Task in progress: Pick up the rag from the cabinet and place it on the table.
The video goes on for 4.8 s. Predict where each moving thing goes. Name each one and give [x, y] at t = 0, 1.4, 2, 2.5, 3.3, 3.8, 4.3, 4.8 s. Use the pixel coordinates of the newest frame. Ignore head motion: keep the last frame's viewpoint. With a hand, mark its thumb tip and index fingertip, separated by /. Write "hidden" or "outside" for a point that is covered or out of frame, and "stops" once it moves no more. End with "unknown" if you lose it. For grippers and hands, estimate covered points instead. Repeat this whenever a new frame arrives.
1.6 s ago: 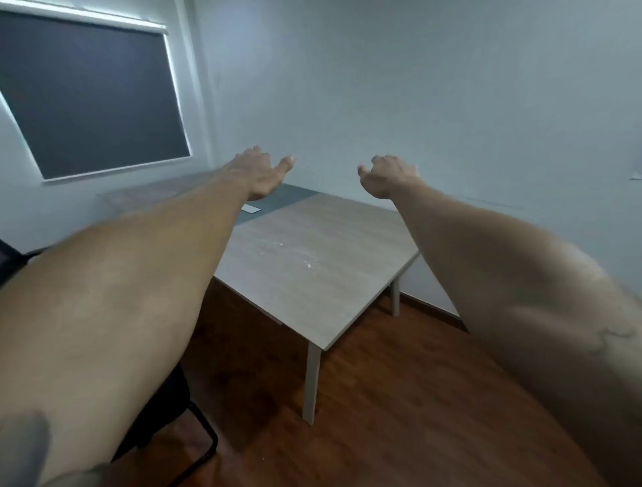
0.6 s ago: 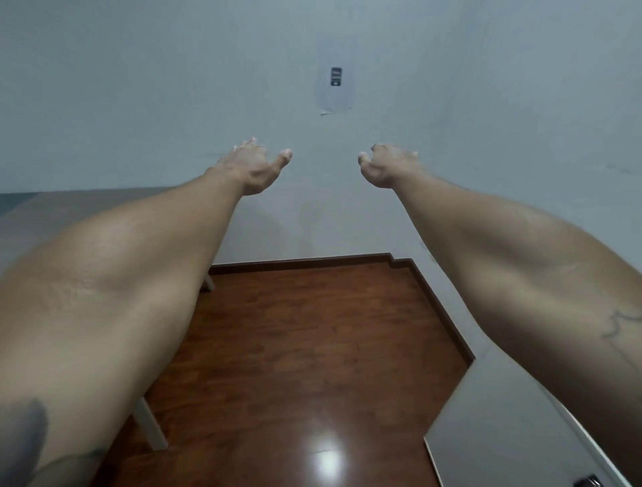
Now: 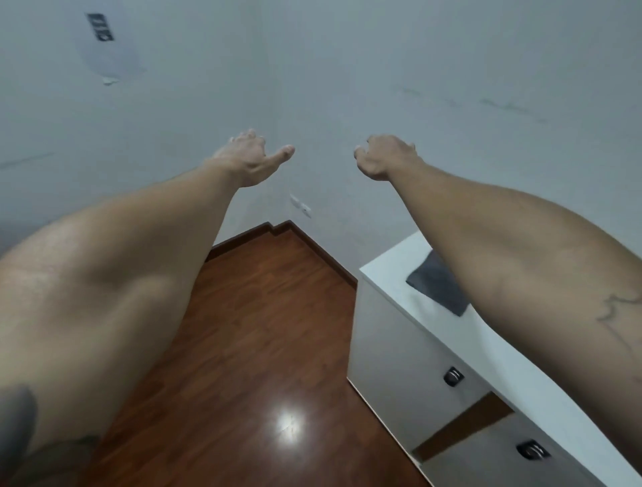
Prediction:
dark gray folded rag: [441, 282] [441, 267] [426, 284] [421, 294] [395, 290] [314, 318] [130, 385] outside
left hand: [290, 151]/[256, 146] [429, 298]/[431, 273] [405, 326]/[414, 287] [394, 303]/[412, 292] [376, 282]/[382, 285] [291, 291]/[302, 284] [94, 374]/[115, 355] outside
right hand: [365, 150]/[374, 158] [447, 294]/[459, 287] [411, 318]/[442, 302] [418, 336]/[437, 308] [438, 315]/[423, 315] [359, 304]/[346, 308] [185, 348]/[171, 357] outside

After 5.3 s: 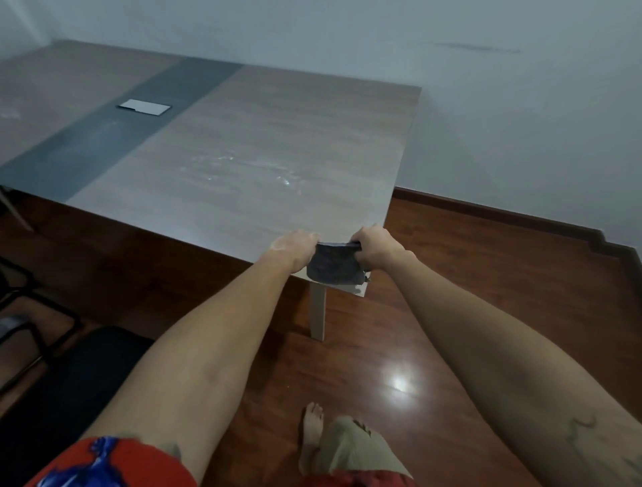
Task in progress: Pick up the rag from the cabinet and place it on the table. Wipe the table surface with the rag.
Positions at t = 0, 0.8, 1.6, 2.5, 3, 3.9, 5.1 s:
dark gray folded rag: [336, 264] [334, 240] [346, 233] [353, 232] [376, 187] [371, 149] [294, 238]
left hand: [308, 242]/[313, 241] [312, 250]/[313, 232] [289, 244]/[281, 223] [294, 207]/[287, 190] [314, 157]/[306, 146] [321, 144]/[314, 135] [250, 215]/[244, 201]
right hand: [364, 252]/[351, 252] [340, 260]/[349, 260] [324, 229]/[339, 214] [334, 223]/[351, 211] [360, 178]/[374, 168] [355, 143]/[366, 136] [274, 231]/[292, 217]

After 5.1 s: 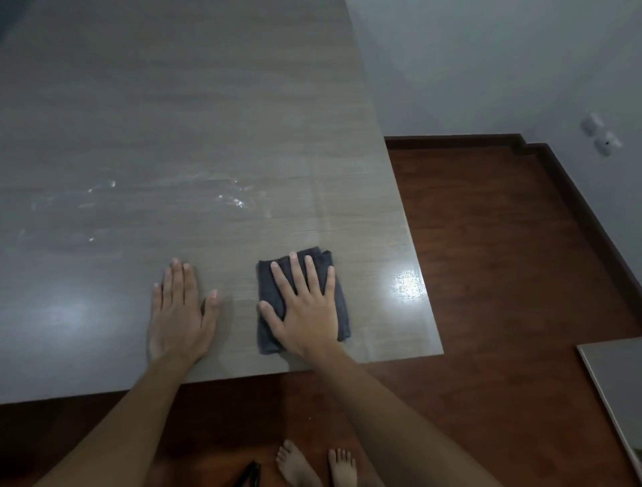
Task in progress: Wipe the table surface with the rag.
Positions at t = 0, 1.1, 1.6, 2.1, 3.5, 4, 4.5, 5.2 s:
dark gray folded rag: [302, 299] [345, 319] [393, 293] [264, 340] [309, 248] [205, 233] [276, 207] [184, 337]
left hand: [212, 293]/[184, 267] [210, 293]/[183, 267] [171, 328]/[150, 296] [158, 328]/[138, 297] [138, 305]/[116, 280] [107, 268]/[84, 253] [105, 258]/[79, 241] [72, 324]/[51, 304]
right hand: [265, 303]/[280, 265] [315, 325]/[327, 284] [357, 285]/[379, 256] [233, 350]/[244, 308] [272, 238]/[293, 210] [166, 243]/[176, 210] [237, 206]/[252, 179] [145, 358]/[142, 322]

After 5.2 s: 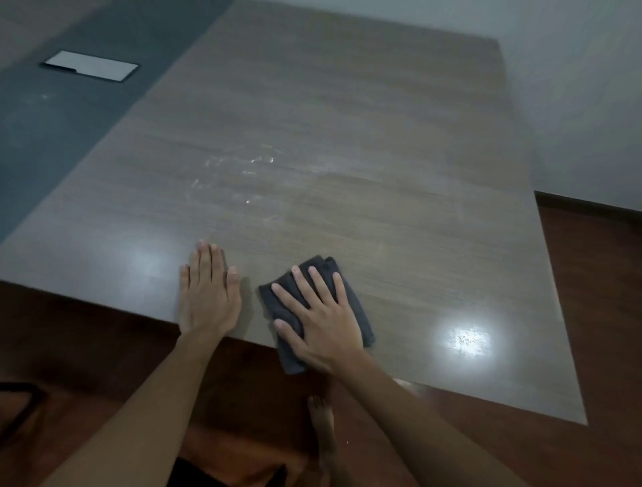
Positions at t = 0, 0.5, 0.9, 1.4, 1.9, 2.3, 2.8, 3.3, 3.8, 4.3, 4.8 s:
dark gray folded rag: [315, 312] [379, 251] [307, 301] [388, 316] [433, 263] [443, 195] [410, 128] [422, 164] [381, 135] [362, 171] [338, 123]
left hand: [230, 268]/[211, 247] [230, 276]/[208, 253] [230, 278]/[209, 253] [234, 279]/[209, 255] [297, 208]/[275, 189] [323, 151]/[305, 137] [325, 124]/[310, 113] [325, 122]/[310, 112] [308, 117]/[298, 105] [242, 114]/[232, 103] [241, 114]/[232, 101]
right hand: [280, 320]/[281, 286] [346, 245]/[352, 219] [276, 309]/[273, 278] [357, 309]/[362, 278] [406, 244]/[419, 220] [421, 180]/[434, 163] [390, 118]/[402, 106] [399, 159]/[404, 143] [358, 127]/[367, 115] [339, 164]/[350, 149] [316, 115]/[329, 103]

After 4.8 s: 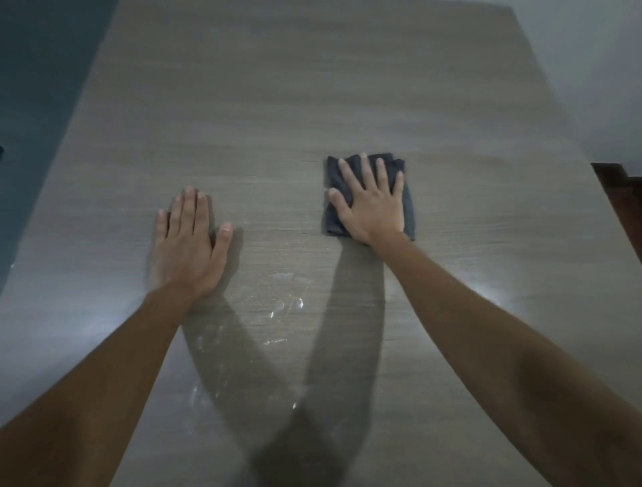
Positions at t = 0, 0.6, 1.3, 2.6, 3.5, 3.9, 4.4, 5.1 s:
dark gray folded rag: [368, 197] [411, 227] [364, 307] [293, 252] [213, 412] [365, 417] [223, 469] outside
left hand: [224, 225]/[196, 194] [223, 224]/[196, 195] [132, 245]/[111, 211] [127, 250]/[107, 215] [108, 367]/[97, 315] [101, 406]/[87, 347] [93, 409]/[89, 349] [96, 414]/[86, 352]
right hand: [334, 191]/[345, 163] [374, 225]/[384, 193] [321, 303]/[335, 261] [250, 250]/[268, 213] [160, 424]/[185, 366] [319, 409]/[343, 353] [162, 481]/[189, 413] [439, 467]/[468, 412]

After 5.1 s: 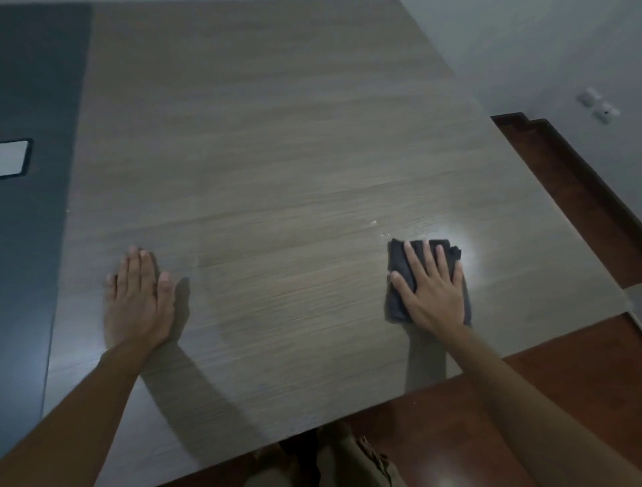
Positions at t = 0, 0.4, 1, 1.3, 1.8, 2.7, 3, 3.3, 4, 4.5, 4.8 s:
dark gray folded rag: [428, 282] [360, 237] [309, 343] [396, 336] [487, 299] [359, 367] [486, 334] [497, 316] [363, 337] [229, 367] [198, 290]
left hand: [163, 275]/[140, 255] [163, 276]/[140, 255] [184, 323]/[155, 297] [190, 329]/[161, 303] [189, 330]/[161, 304] [192, 330]/[162, 304] [190, 330]/[161, 305] [189, 330]/[160, 305] [183, 341]/[158, 311] [95, 329]/[71, 303] [66, 281]/[48, 255]
right hand: [396, 271]/[409, 241] [327, 234]/[340, 206] [275, 355]/[281, 311] [359, 340]/[368, 298] [453, 296]/[464, 263] [322, 378]/[327, 331] [454, 333]/[461, 296] [463, 315]/[471, 279] [321, 348]/[327, 304] [185, 377]/[199, 327] [157, 286]/[178, 249]

